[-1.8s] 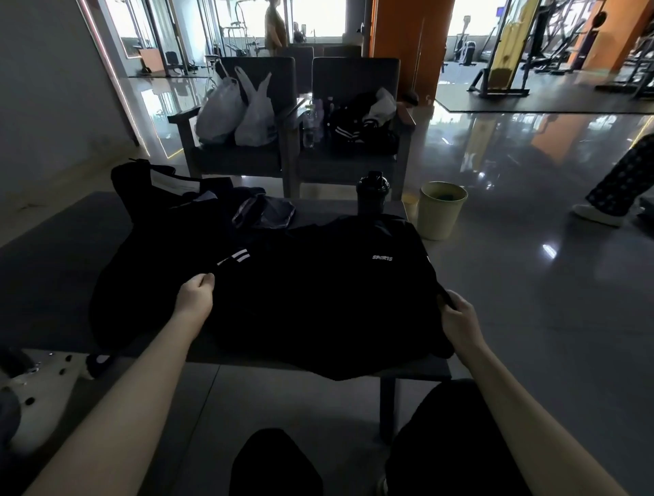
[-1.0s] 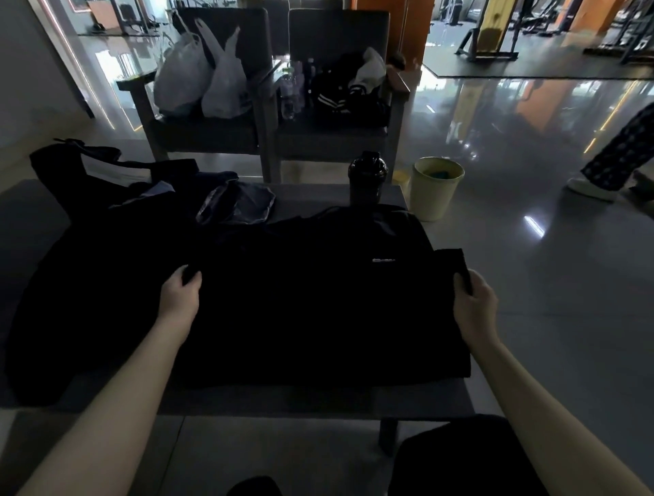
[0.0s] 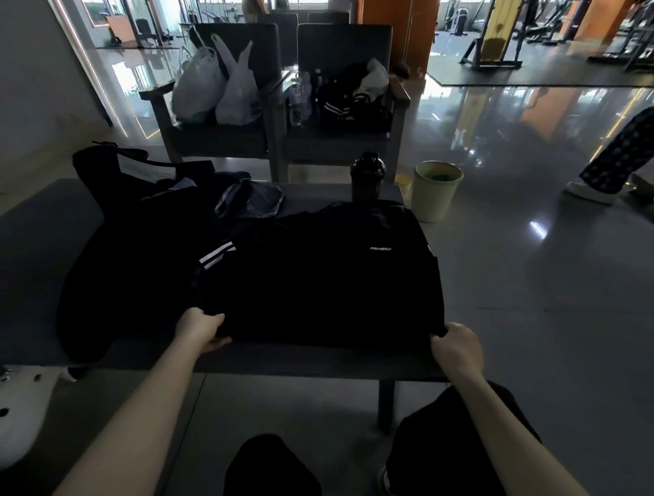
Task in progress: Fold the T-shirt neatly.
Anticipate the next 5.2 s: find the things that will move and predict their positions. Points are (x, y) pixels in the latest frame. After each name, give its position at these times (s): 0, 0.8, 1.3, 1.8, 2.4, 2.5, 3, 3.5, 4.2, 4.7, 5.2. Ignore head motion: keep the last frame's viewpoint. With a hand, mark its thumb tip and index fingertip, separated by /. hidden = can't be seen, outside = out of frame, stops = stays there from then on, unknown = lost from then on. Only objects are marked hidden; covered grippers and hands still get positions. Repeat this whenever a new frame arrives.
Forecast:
black T-shirt with white sleeve stripes: (327, 284) (327, 291) (329, 289) (324, 288) (325, 285) (327, 283) (328, 281) (327, 282) (340, 285) (335, 289) (334, 288)
left hand: (221, 317)/(212, 317) (280, 323)/(274, 299) (332, 308)/(325, 284) (377, 262)/(374, 245) (383, 245)/(381, 232) (383, 242)/(381, 233) (394, 227)/(379, 221) (386, 232)/(391, 229) (399, 214)/(401, 199) (383, 244)/(382, 221) (311, 242)/(304, 229)
right hand: (436, 336)/(437, 341) (400, 330)/(409, 305) (413, 311)/(417, 300) (437, 261)/(431, 272) (473, 229)/(470, 225) (465, 215)/(463, 208) (398, 283)/(394, 258) (435, 269)/(438, 265) (422, 279)/(418, 270) (417, 283)/(422, 271) (357, 251)/(361, 228)

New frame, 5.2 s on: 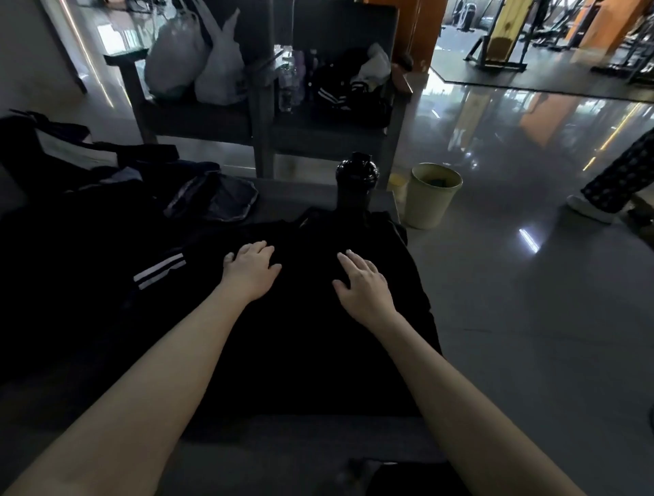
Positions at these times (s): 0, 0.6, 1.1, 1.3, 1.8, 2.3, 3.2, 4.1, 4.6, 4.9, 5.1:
black T-shirt with white sleeve stripes: (301, 322) (279, 320) (265, 318) (264, 316) (285, 320) (293, 315) (296, 313) (298, 329) (291, 336) (273, 348) (260, 364)
left hand: (278, 262)/(271, 243) (177, 257)/(171, 249) (161, 248)/(146, 243) (157, 232)/(152, 227) (209, 314)/(205, 293) (188, 291)/(171, 272) (201, 326)/(191, 289) (179, 394)/(210, 358) (120, 399)/(157, 374) (98, 402)/(116, 386) (81, 405)/(68, 418)
right hand: (333, 279)/(340, 249) (288, 260)/(295, 238) (241, 273)/(248, 264) (239, 266)/(246, 268) (232, 255)/(237, 261) (229, 275)/(230, 252) (236, 304)/(237, 285) (364, 439)/(355, 397) (412, 421)/(400, 407) (422, 414)/(402, 394) (418, 429)/(415, 429)

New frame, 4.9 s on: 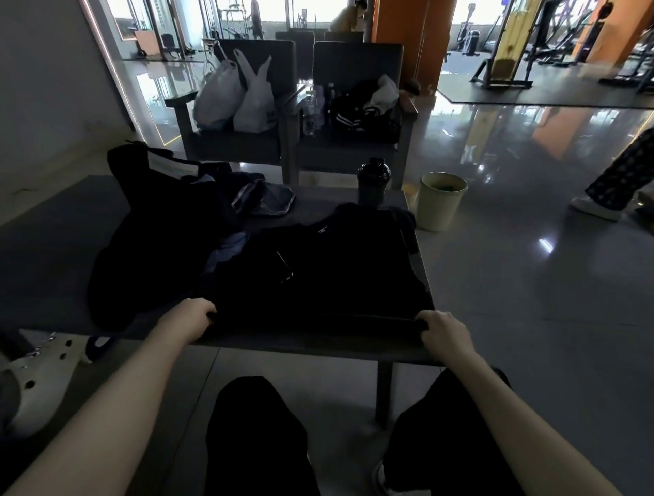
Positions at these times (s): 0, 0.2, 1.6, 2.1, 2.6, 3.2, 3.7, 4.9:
black T-shirt with white sleeve stripes: (322, 284) (315, 289) (325, 265) (322, 270) (316, 297) (306, 308) (319, 306) (340, 304)
left hand: (209, 317)/(216, 312) (202, 314)/(195, 322) (239, 223)/(236, 226) (293, 269)/(285, 256) (288, 300)/(279, 282) (211, 315)/(180, 319) (232, 293)/(228, 274) (325, 303)/(302, 280)
right hand: (429, 327)/(415, 318) (426, 331)/(423, 334) (409, 226)/(411, 227) (341, 279)/(349, 269) (340, 308)/(350, 285) (340, 308)/(355, 286) (337, 309)/(352, 286) (344, 299)/(354, 279)

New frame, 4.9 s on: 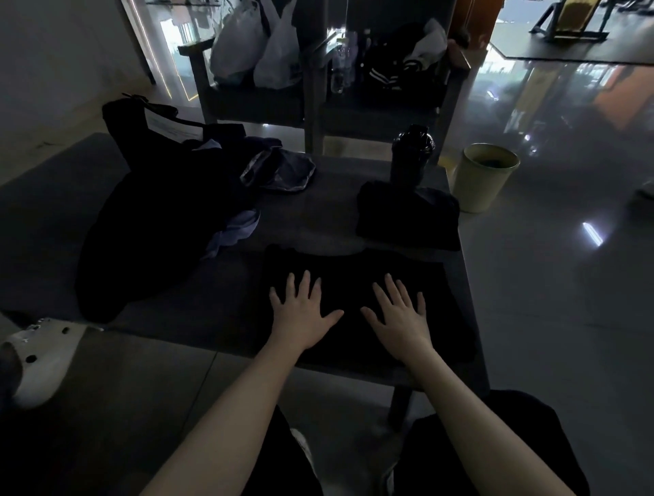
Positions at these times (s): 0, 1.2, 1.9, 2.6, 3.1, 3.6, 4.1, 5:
black T-shirt with white sleeve stripes: (360, 309) (334, 307) (334, 302) (342, 309) (349, 316) (348, 303) (342, 279) (335, 278)
left hand: (341, 308)/(316, 275) (335, 307)/(315, 277) (338, 297)/(305, 281) (318, 334)/(318, 292) (297, 362)/(321, 323) (296, 338)/(302, 320) (291, 249)/(296, 258) (295, 244)/(279, 249)
right hand: (365, 306)/(379, 279) (361, 313)/(368, 302) (346, 314)/(365, 284) (354, 348)/(374, 313) (382, 381)/(372, 348) (395, 343)/(388, 326) (389, 252)/(389, 249) (356, 249)/(365, 232)

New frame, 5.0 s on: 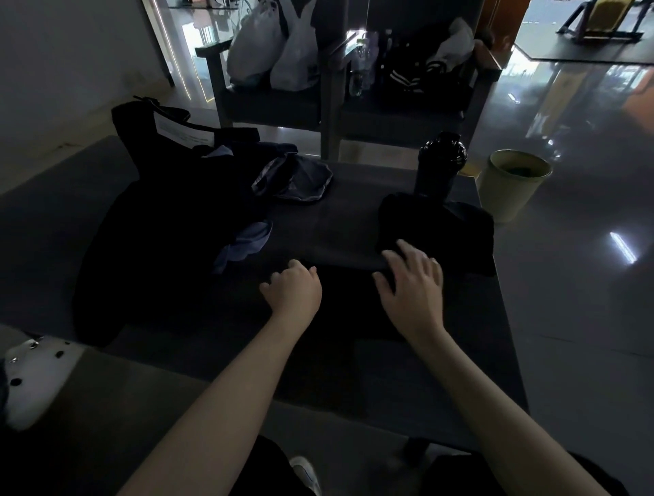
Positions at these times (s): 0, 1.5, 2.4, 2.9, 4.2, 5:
black T-shirt with white sleeve stripes: (353, 304) (380, 347) (452, 213) (443, 226) (411, 238) (409, 238)
left hand: (310, 264)/(291, 268) (345, 339)/(339, 308) (393, 189)/(407, 191) (430, 207)/(416, 210) (322, 233)/(316, 213) (377, 237)/(353, 244)
right hand: (378, 273)/(388, 252) (398, 334)/(399, 310) (498, 225)/(497, 205) (462, 217)/(464, 214) (369, 234)/(375, 211) (419, 232)/(441, 218)

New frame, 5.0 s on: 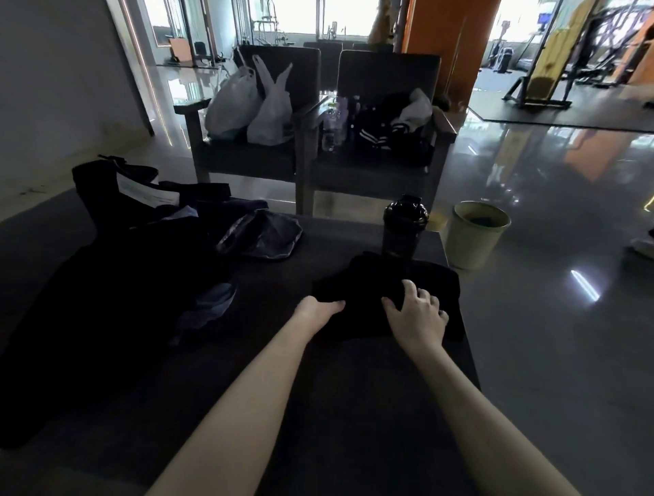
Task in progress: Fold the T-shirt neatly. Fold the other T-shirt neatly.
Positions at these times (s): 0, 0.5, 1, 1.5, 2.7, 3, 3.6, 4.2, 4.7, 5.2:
black T-shirt with white sleeve stripes: (376, 303) (386, 281) (405, 283) (403, 290) stops
plain black T-shirt: (110, 312) (110, 312) (110, 312) (110, 312) (110, 312) (123, 311) (157, 357) (246, 396) (257, 385) (248, 359)
left hand: (344, 301)/(321, 307) (360, 270)/(350, 258) (373, 250)/(361, 249) (372, 267)/(361, 254) (143, 315)/(95, 280) (128, 301)/(124, 303) (245, 338)/(250, 343) (211, 399)/(215, 398) (228, 386)/(228, 391) (286, 404)/(271, 359)
right hand: (386, 296)/(407, 280) (423, 284)/(433, 265) (441, 279)/(446, 263) (410, 279)/(412, 263) (257, 365)/(261, 352) (258, 371)/(263, 350) (244, 366)/(248, 302) (355, 339)/(357, 340) (365, 338)/(360, 315) (334, 342)/(337, 301)

